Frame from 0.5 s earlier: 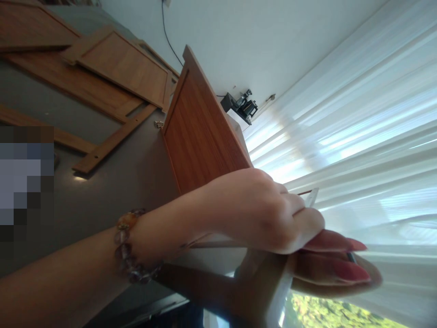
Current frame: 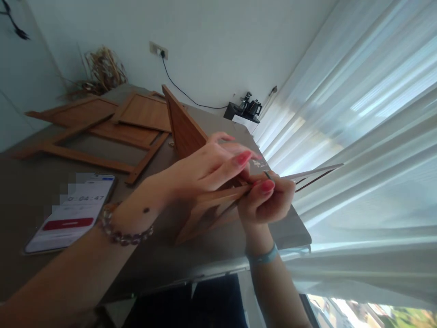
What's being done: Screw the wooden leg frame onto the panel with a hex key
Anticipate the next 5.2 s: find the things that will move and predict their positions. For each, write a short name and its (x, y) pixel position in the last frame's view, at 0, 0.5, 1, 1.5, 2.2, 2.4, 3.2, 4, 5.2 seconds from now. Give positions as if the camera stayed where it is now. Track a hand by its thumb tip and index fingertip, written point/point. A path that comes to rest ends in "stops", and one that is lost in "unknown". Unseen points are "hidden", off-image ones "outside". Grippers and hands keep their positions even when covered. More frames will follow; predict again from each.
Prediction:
wooden panel: (187, 133) (197, 132) (204, 135) (207, 131) (207, 136) (202, 137) (197, 135) (207, 147) (207, 147)
metal hex key: hidden (258, 177) (247, 172) (240, 171) (247, 178) (248, 179) hidden hidden (246, 204)
left hand: (249, 161)/(240, 191) (242, 168)/(237, 187) (248, 165)/(242, 168) (240, 166)/(239, 168) (249, 173)/(233, 181) (250, 173)/(235, 185) (244, 190)/(247, 186) (242, 204)/(252, 179) (241, 205)/(256, 174)

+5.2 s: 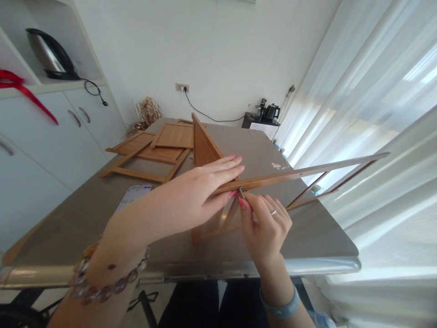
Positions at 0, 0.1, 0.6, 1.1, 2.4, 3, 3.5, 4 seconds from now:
wooden leg frame: (281, 177) (281, 177) (304, 174) (295, 178) (295, 176) (294, 172) (295, 172) (298, 174)
wooden panel: (205, 150) (205, 150) (205, 150) (205, 150) (204, 142) (207, 142) (212, 141) (213, 146)
metal hex key: (242, 194) (242, 193) (275, 176) (256, 175) (256, 183) (256, 182) stops
left hand: (233, 193)/(247, 167) (232, 193)/(247, 167) (236, 195)/(250, 168) (234, 197)/(252, 171) (230, 177)/(246, 180) (234, 173)/(245, 180) (231, 162)/(248, 180) (236, 209)/(245, 171)
right hand: (243, 199)/(240, 202) (242, 199)/(240, 203) (281, 190)/(267, 192) (262, 179)/(253, 184) (258, 189)/(250, 186) (256, 187)/(248, 184) (255, 187)/(248, 185) (252, 188)/(247, 185)

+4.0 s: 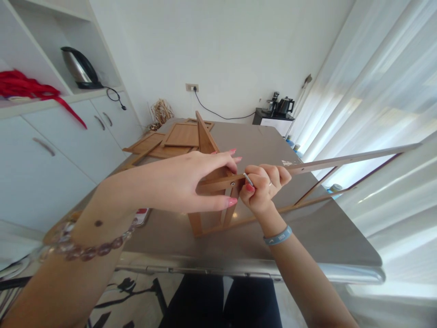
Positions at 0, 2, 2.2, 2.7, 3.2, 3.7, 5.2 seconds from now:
wooden leg frame: (296, 169) (334, 166) (335, 165) (329, 167) (329, 170) (329, 168) (293, 168)
metal hex key: (249, 179) hidden hidden hidden hidden hidden (238, 191)
left hand: (229, 205)/(242, 168) (239, 188)/(243, 186) (238, 187)/(260, 176) (233, 189)/(248, 172) (231, 189)/(242, 167) (232, 187)/(245, 165) (228, 187)/(243, 163)

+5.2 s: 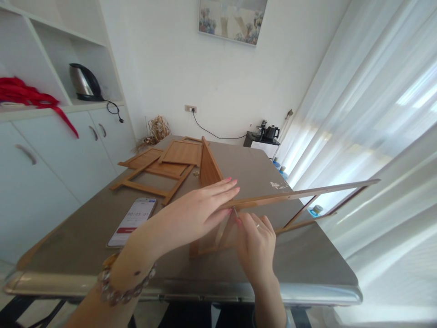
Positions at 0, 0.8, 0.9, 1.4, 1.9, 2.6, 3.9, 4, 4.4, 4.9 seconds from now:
wooden leg frame: (280, 197) (280, 198) (280, 198) (279, 199) (281, 198) (282, 198) (288, 205) (288, 204) (288, 204) (285, 201)
metal hex key: (236, 213) (255, 220) (253, 221) (247, 219) (245, 224) (247, 226) hidden hidden (285, 262) (285, 262)
right hand: (241, 217)/(236, 230) (239, 212)/(243, 210) (238, 212)/(241, 211) (236, 212)/(237, 211) (239, 212)/(238, 209) (238, 211)/(242, 208) (275, 250)/(275, 250) (275, 246)/(277, 243) (243, 217)/(242, 236) (236, 213)/(236, 228)

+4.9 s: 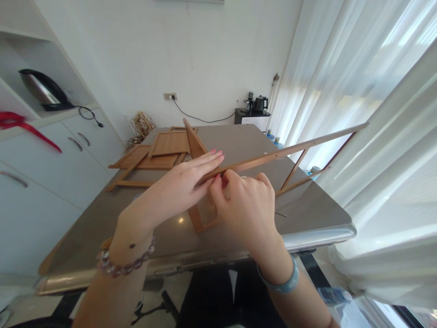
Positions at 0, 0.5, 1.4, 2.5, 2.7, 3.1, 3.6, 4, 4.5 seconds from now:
left hand: (216, 178)/(225, 157) (214, 178)/(225, 157) (219, 181)/(225, 156) (217, 179)/(226, 157) (217, 179)/(226, 158) (216, 179)/(226, 157) (217, 180)/(225, 156) (219, 180)/(226, 156) (221, 189)/(229, 157)
right hand: (224, 179)/(227, 194) (224, 179)/(226, 193) (228, 181)/(229, 179) (225, 178)/(222, 176) (225, 178)/(222, 176) (225, 177)/(225, 175) (225, 180)/(224, 174) (229, 173)/(227, 166) (220, 175)/(226, 163)

